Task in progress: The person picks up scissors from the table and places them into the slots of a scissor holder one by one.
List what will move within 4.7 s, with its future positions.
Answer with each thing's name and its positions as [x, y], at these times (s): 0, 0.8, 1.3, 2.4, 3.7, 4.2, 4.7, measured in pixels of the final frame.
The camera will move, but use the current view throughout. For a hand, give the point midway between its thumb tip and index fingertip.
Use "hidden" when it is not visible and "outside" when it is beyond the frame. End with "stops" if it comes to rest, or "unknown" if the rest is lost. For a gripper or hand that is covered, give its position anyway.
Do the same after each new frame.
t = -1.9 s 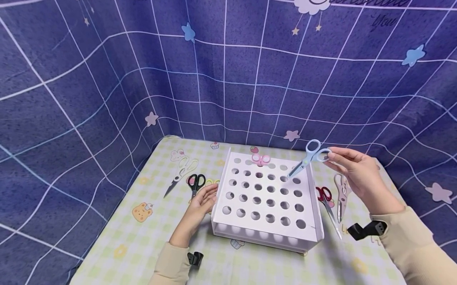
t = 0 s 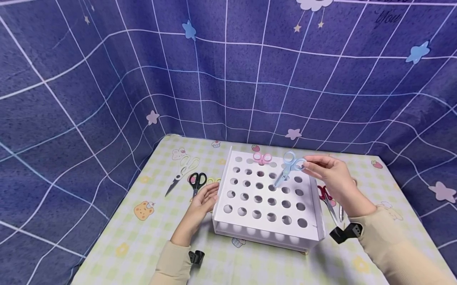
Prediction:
light blue scissors: [286, 170] [280, 174] [276, 178] [273, 185] stops
right hand: [299, 162] [288, 165] [282, 171] [278, 181] [290, 179] [308, 172] [322, 171]

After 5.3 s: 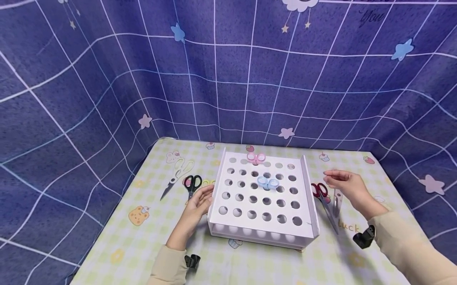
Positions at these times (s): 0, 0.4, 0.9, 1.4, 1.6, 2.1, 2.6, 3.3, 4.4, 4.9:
right hand: [318, 176] [318, 179] [320, 181] [324, 183] [325, 185] [324, 187] [328, 188] [325, 189] [320, 190] [321, 189]

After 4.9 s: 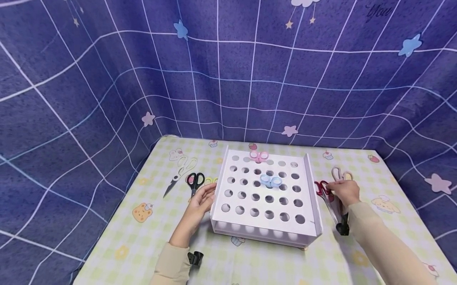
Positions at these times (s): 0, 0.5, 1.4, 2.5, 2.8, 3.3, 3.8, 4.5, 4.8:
dark red-handled scissors: [326, 200] [327, 199] [327, 193] [328, 179] [330, 178] [330, 169] [332, 163] [330, 160] [330, 159]
right hand: [324, 188] [324, 185] [331, 177] [339, 168] [340, 165] [341, 157] [344, 152] [342, 148] [342, 147]

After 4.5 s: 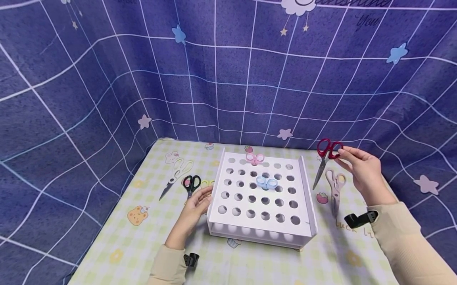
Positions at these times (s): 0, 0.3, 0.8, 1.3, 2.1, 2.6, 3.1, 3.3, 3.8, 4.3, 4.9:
dark red-handled scissors: [323, 162] [323, 160] [319, 158] [318, 154] [313, 151] [302, 156] [291, 160] [284, 162] [270, 163] [259, 165] [253, 170]
right hand: [335, 150] [335, 148] [331, 146] [331, 142] [328, 138] [316, 143] [306, 146] [298, 148] [283, 151] [270, 155] [264, 162]

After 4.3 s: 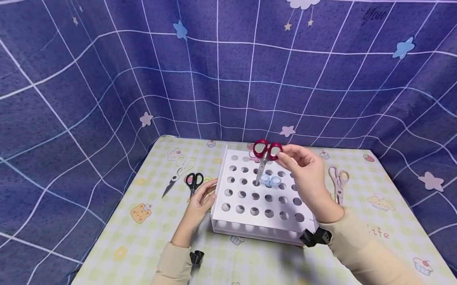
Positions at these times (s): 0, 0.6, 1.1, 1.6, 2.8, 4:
dark red-handled scissors: [264, 162] [257, 168] [256, 168] [254, 167] [249, 173] [246, 182]
right hand: [275, 153] [268, 160] [267, 160] [265, 160] [259, 165] [254, 175]

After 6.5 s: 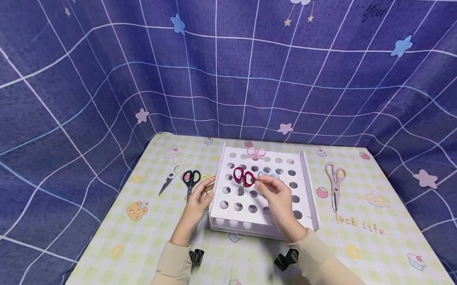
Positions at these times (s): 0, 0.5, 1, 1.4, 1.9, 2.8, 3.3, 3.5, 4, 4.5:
right hand: [253, 181] [259, 182] [278, 178] [288, 175] [297, 174] [309, 173] [313, 173] [315, 173] [320, 170] [322, 170]

